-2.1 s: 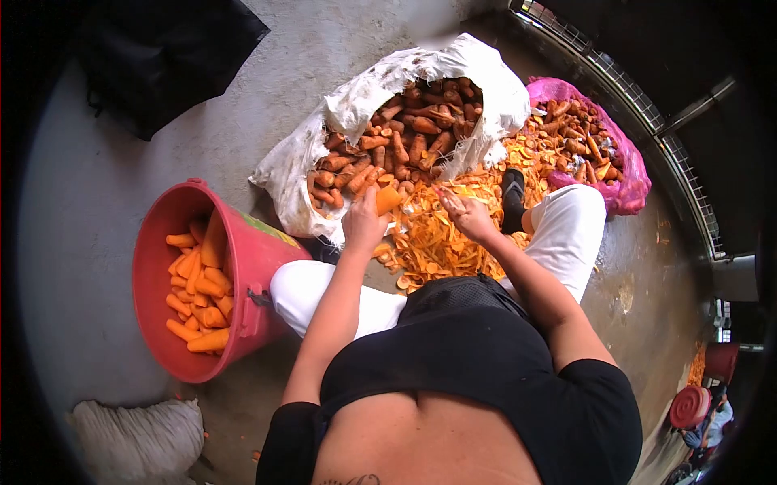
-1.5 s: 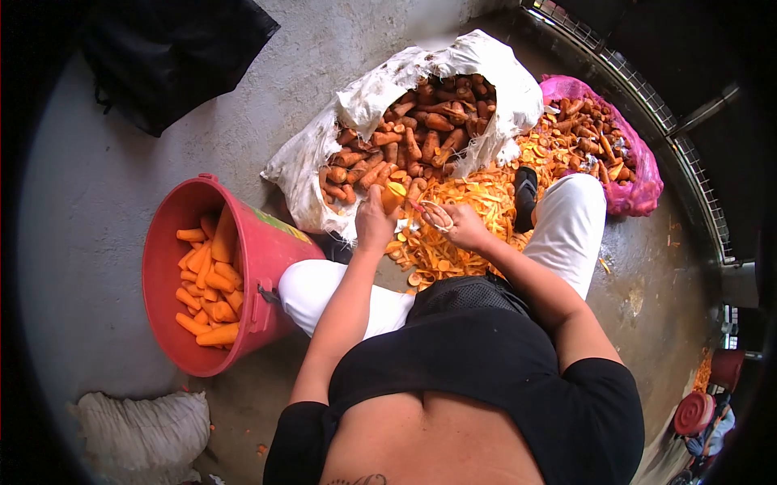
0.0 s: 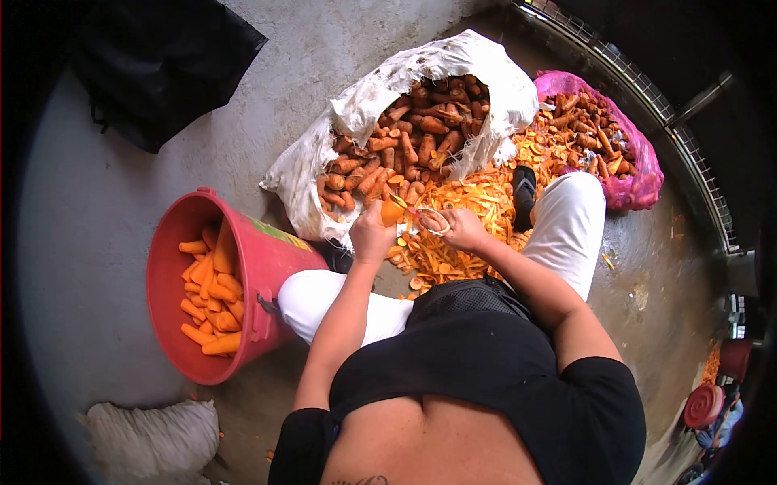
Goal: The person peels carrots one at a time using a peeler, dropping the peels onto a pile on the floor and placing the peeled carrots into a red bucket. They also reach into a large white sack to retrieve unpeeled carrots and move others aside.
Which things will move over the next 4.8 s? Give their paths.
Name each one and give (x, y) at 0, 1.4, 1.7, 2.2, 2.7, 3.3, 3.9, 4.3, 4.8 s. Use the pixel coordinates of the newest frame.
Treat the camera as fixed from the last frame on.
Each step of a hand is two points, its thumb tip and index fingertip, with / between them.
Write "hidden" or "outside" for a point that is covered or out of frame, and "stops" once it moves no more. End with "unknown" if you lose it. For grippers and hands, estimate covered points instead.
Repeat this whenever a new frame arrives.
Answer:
peeled tapered carrot: (391, 211) (392, 210) (392, 210) (392, 213) (385, 206) (288, 201) hidden hidden hidden
metal loop peeler: (432, 221) (453, 208) (441, 221) (457, 205) (474, 196) (471, 200) (457, 208) (419, 207) (399, 183)
small pink-handled knife: (410, 209) (433, 194) (417, 210) (441, 196) (464, 183) (459, 190) hidden hidden hidden
left hand: (393, 217)/(384, 210) (401, 214)/(402, 214) (403, 218)/(397, 211) (403, 222)/(397, 215) (391, 216)/(375, 200) (292, 192)/(296, 193) (216, 186)/(232, 167) (293, 159)/(299, 162) (298, 151)/(304, 154)
right hand: (427, 221)/(438, 225) (437, 205)/(439, 207) (433, 226)/(436, 218) (448, 207)/(462, 214) (468, 189)/(467, 181) (462, 195)/(462, 202) (447, 212)/(464, 224) (421, 211)/(433, 211) (388, 192)/(399, 191)

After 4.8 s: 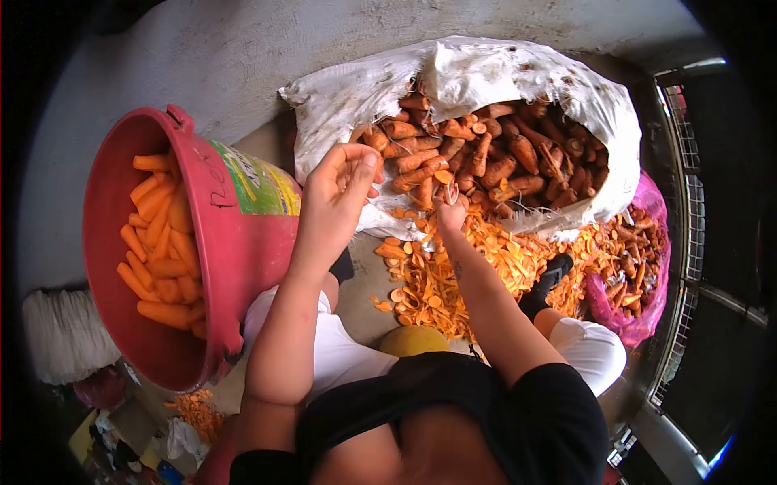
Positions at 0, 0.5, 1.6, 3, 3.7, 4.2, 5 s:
large thick carrot: hidden hidden (463, 264) (471, 286) (472, 309) (473, 325) (469, 304)
metal loop peeler: (449, 194) (428, 190) (513, 259) (512, 338) (506, 311) (535, 330) (498, 353)
small pink-handled knife: hidden hidden (507, 242) (506, 314) (499, 287) (536, 306) (492, 326)
left hand: (375, 156)/(379, 160) (383, 154)/(386, 154) (478, 240)/(492, 225) (471, 321)/(472, 279) (469, 344)/(473, 312) (469, 363)/(491, 328) (465, 331)/(474, 302)
right hand: (432, 197)/(443, 199) (414, 199)/(432, 200) (489, 258)/(491, 260) (501, 332)/(498, 321) (497, 313)/(500, 296) (533, 322)/(518, 331) (492, 349)/(497, 330)

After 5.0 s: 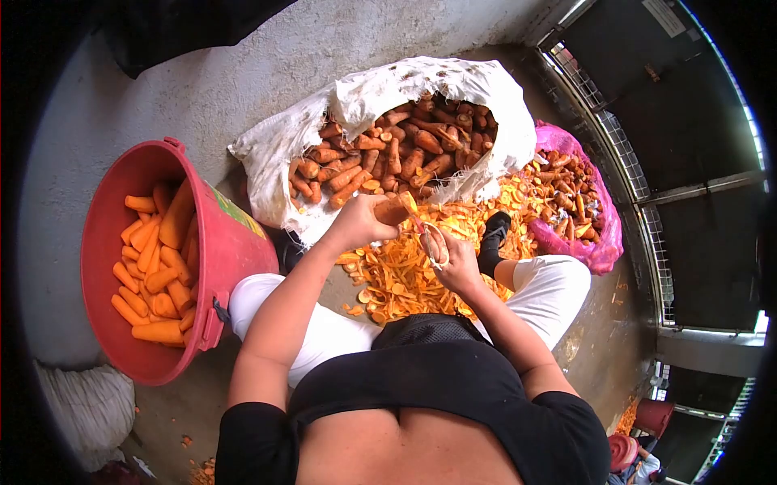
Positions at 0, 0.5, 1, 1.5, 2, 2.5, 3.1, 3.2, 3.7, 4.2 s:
large thick carrot: (391, 211) (385, 208) (380, 205) (368, 208) (389, 252) (396, 252) (408, 258) stops
metal loop peeler: (435, 246) (462, 243) (463, 236) (437, 220) (419, 255) (411, 266) (409, 276) (410, 276) (411, 273) (410, 269)
small pink-handled knife: (418, 224) (422, 232) (427, 239) (430, 246) (432, 261) (429, 267) (424, 275) (424, 274) (423, 271) hidden
left hand: (396, 231)/(396, 213) (396, 231)/(399, 213) (396, 220)/(396, 200) (357, 183)/(377, 192) (381, 231)/(401, 233) (387, 233)/(403, 241) (402, 233)/(415, 243) (402, 232)/(414, 242) (403, 230)/(416, 243) (398, 235)/(414, 241)
right hand: (425, 241)/(426, 230) (459, 251)/(453, 232) (457, 246)/(464, 236) (446, 222)/(442, 214) (425, 222)/(437, 238) (414, 235)/(432, 249) (416, 239)/(434, 252) (416, 239)/(434, 252) (413, 236)/(427, 246) (409, 239)/(421, 244)

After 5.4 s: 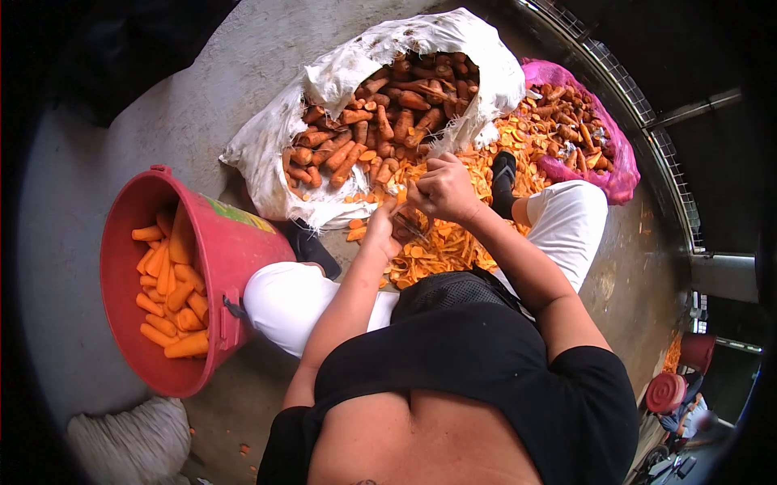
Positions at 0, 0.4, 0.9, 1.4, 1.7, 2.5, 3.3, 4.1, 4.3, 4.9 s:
metal loop peeler: (414, 222) (415, 227) (451, 167) (414, 219) (414, 224) (423, 198) (452, 164) (424, 190) (447, 168) (414, 215)
left hand: (393, 199)/(408, 202) (395, 199)/(410, 203) (399, 192)/(422, 196) (396, 193)/(407, 196) (397, 193)/(409, 197) (395, 186)/(412, 192) (403, 187)/(423, 194) (399, 191)/(416, 194) (405, 191)/(424, 197) (392, 191)/(406, 194)
right hand: (413, 184)/(433, 198) (411, 191)/(429, 200) (457, 142)/(467, 156) (411, 187)/(429, 196) (412, 184)/(428, 194) (427, 170)/(436, 186) (462, 145)/(471, 158) (423, 160)/(436, 177) (456, 147)/(467, 160) (412, 183)/(431, 193)

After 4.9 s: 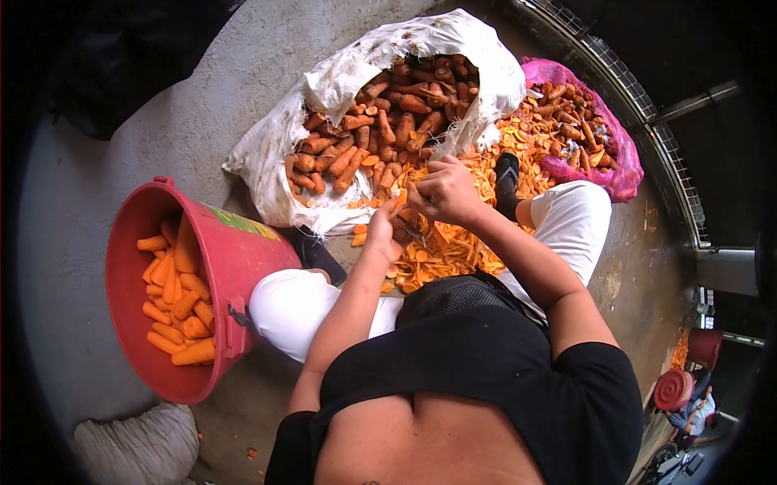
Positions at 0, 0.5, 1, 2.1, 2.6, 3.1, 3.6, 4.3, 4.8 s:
metal loop peeler: (415, 222) (411, 213) (430, 189) (420, 204) (408, 208) (428, 198) (423, 194) (411, 224) (447, 167)
right hand: (413, 190)/(432, 199) (414, 172)/(428, 182) (437, 163)/(445, 178) (426, 170)/(433, 184) (414, 166)/(426, 181) (434, 165)/(441, 180) (424, 164)/(439, 180) (412, 190)/(429, 202) (455, 142)/(460, 163)

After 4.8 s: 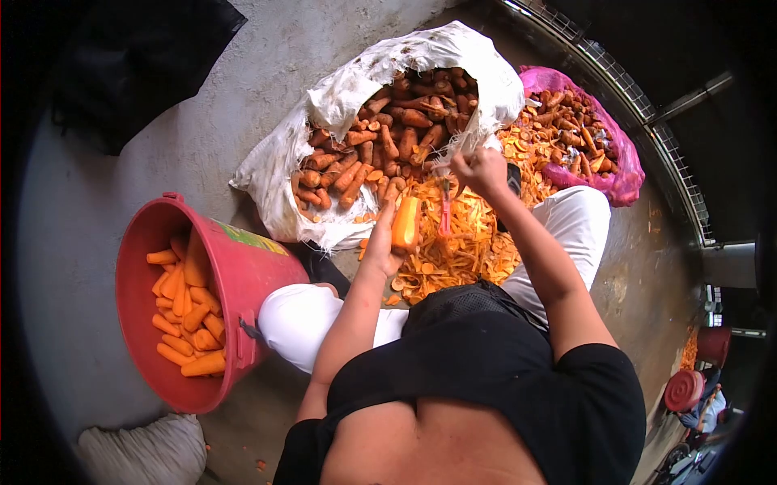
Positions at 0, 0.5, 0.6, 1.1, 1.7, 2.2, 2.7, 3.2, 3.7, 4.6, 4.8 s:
large thick carrot: (406, 223) (406, 230) (413, 229) (406, 224) (410, 227) (403, 228) (407, 222) (403, 222) (408, 225) (407, 195) (403, 188)
metal loop peeler: (448, 181) (418, 235) (432, 196) (418, 230) (452, 174) (412, 232) (449, 182) (420, 229) (433, 202) (436, 207) (433, 209)
small pink-handled knife: (444, 212) (446, 215) (446, 216) (446, 212) (447, 209) (446, 210) (446, 212) (446, 215) (446, 219) (446, 194) (445, 193)
left hand: (394, 201)/(415, 207) (398, 205)/(416, 210) (403, 207)/(421, 211) (399, 200)/(412, 206) (400, 205)/(424, 210) (395, 207)/(414, 208) (395, 198)/(422, 202) (384, 197)/(410, 198) (393, 196)/(415, 196) (424, 202)/(414, 182) (420, 192)/(410, 175)
right hand: (455, 156)/(461, 176) (419, 193)/(433, 204) (436, 170)/(447, 185) (423, 195)/(433, 206) (464, 152)/(469, 169) (413, 197)/(426, 210) (458, 160)/(468, 176) (420, 196)/(434, 209) (436, 169)/(443, 185) (440, 213)/(453, 214) (436, 216)/(451, 210)

